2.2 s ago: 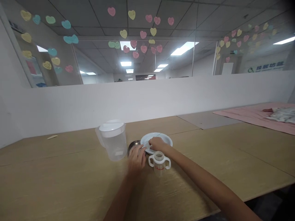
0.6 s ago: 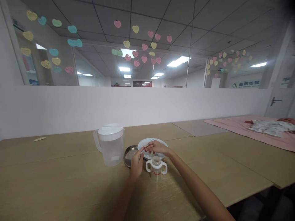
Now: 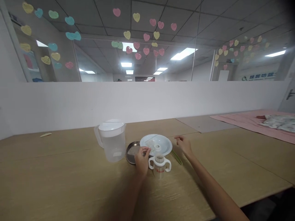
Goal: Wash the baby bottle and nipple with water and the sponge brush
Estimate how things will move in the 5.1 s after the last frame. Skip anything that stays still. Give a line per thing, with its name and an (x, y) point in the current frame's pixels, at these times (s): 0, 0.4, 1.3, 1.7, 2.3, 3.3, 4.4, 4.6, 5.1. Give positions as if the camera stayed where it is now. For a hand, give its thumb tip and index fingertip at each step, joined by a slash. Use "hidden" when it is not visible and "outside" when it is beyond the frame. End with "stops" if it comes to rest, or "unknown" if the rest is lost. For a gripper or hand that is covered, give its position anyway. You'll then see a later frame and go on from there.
yellow sponge brush with green handle: (177, 157) (182, 158) (159, 141) (157, 148) (164, 140) (165, 138) (167, 135) (166, 137) (166, 141)
clear bottle straw with round disc: (146, 152) (149, 150) (146, 150) (140, 144) (129, 141) (133, 153) stops
left hand: (149, 148)/(148, 149) (150, 149)/(149, 149) (147, 149)/(148, 148) (142, 146)/(141, 145) (131, 143)/(131, 142) (137, 155)/(137, 153) (148, 153)/(149, 151) stops
right hand: (177, 139)/(173, 139) (176, 152)/(175, 152) (166, 141)/(168, 145) (163, 144)/(165, 149) (170, 141)/(170, 144) (173, 144)/(171, 146) (174, 137)/(173, 139) (174, 137)/(173, 140) (170, 141)/(169, 145)

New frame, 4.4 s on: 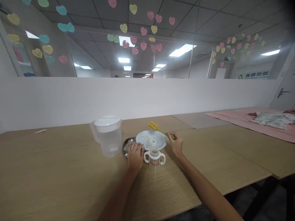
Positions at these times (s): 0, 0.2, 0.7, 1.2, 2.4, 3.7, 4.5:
yellow sponge brush with green handle: (160, 130) (160, 132) (159, 136) (156, 141) (155, 139) (155, 139) (158, 134)
clear bottle cap: hidden hidden (146, 144) (146, 144) (147, 144) (145, 141) (132, 145)
left hand: (143, 148)/(144, 146) (144, 148)/(145, 146) (144, 148)/(145, 146) (144, 148)/(145, 146) (148, 151)/(150, 146) (144, 144)/(144, 138) (130, 147)/(129, 140)
right hand: (168, 133)/(168, 135) (168, 133)/(168, 136) (164, 137)/(164, 141) (163, 136)/(165, 141) (167, 135)/(170, 139) (168, 131)/(166, 137) (172, 129)/(171, 136)

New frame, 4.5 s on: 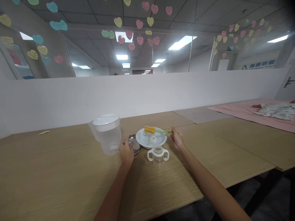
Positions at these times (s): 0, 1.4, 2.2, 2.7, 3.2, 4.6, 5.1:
yellow sponge brush with green handle: (158, 131) (162, 137) (164, 133) (159, 135) (162, 134) (161, 139) (160, 136)
white bottle collar ring: (153, 139) (153, 139) (153, 139) (153, 139) (153, 139) (147, 142) (147, 142)
clear silicone nipple: (146, 135) hidden (148, 139) (140, 142) (131, 144) stops
left hand: (130, 145)/(129, 138) (146, 144)/(148, 143) (150, 141)/(150, 142) (143, 142)/(142, 144) (131, 147)/(131, 145) (144, 145)/(146, 140) (146, 146)/(146, 146)
right hand: (171, 125)/(170, 132) (177, 127)/(178, 135) (180, 127)/(182, 133) (172, 125)/(173, 133) (177, 127)/(177, 132) (176, 125)/(171, 133) (179, 125)/(174, 132)

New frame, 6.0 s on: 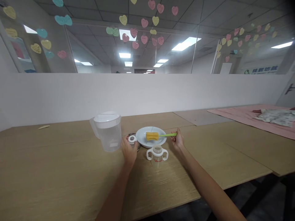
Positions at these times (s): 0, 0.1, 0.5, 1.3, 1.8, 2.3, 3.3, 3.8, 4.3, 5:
baby bottle with white handles: (157, 155) (157, 155) (157, 155) (161, 156) (154, 146) (138, 140) (139, 142) (134, 141) (146, 143) (157, 153)
yellow sponge brush with green handle: (160, 136) (160, 136) (161, 135) (164, 134) (166, 133) (161, 133) (154, 138) (164, 132) hidden hidden
white bottle collar ring: (132, 139) (130, 142) (133, 144) (132, 147) stops
left hand: (134, 142)/(130, 136) (132, 143)/(127, 137) (134, 146)/(130, 139) (164, 156)/(158, 143) (158, 149)/(149, 139) (146, 142)/(139, 133) (145, 143)/(151, 139) (138, 141)/(144, 136) (150, 143)/(136, 132) (161, 156)/(151, 140)
right hand: (179, 127)/(175, 133) (179, 128)/(175, 132) (179, 127)/(175, 133) (180, 127)/(176, 133) (181, 127)/(176, 133) (173, 124)/(171, 132) (166, 128)/(163, 134) (179, 127)/(178, 132) unknown

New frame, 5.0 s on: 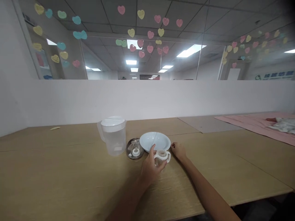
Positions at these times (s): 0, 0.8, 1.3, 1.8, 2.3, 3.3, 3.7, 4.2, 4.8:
thin wire straw brush: (155, 139) (155, 139) (155, 139) (148, 132) (149, 120) (124, 74) (124, 75) (127, 91) (138, 100)
clear bottle straw with round disc: (131, 149) hidden hidden hidden hidden (145, 116) (147, 115) (146, 117) (147, 119)
left hand: (165, 163)/(155, 145) (133, 148)/(130, 144) (132, 143)/(135, 143) (132, 144)/(134, 147) (131, 137)/(134, 138) (146, 118)/(148, 121) (148, 118)/(149, 120) stops
right hand: (171, 145)/(171, 148) (173, 144)/(172, 147) (173, 139)/(172, 141) (152, 138)/(149, 139) (155, 130)/(151, 131) (153, 105)/(154, 105) (150, 104)/(152, 104) (152, 106)/(154, 106) (153, 109)/(153, 108)

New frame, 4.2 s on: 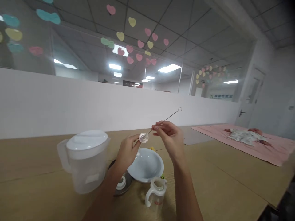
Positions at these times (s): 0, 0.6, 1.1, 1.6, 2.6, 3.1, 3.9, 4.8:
thin wire straw brush: (163, 122) (166, 124) (165, 128) (180, 137) (171, 144) (162, 140) (155, 137) (186, 137)
clear bottle straw with round disc: (143, 139) (145, 143) (150, 143) (158, 143) (154, 146) (148, 140) (146, 137) (159, 140)
left hand: (142, 140)/(146, 139) (145, 144)/(148, 143) (151, 144)/(153, 143) (156, 146)/(159, 148) (153, 148)/(157, 153) (149, 141)/(151, 138) (147, 140)/(149, 136) (154, 143)/(159, 140)
right hand: (155, 126)/(156, 125) (157, 131)/(156, 129) (155, 138)/(156, 138) (184, 125)/(174, 128) (176, 127)/(169, 137) (166, 127)/(158, 135) (154, 128)/(148, 137) (215, 121)/(195, 131)

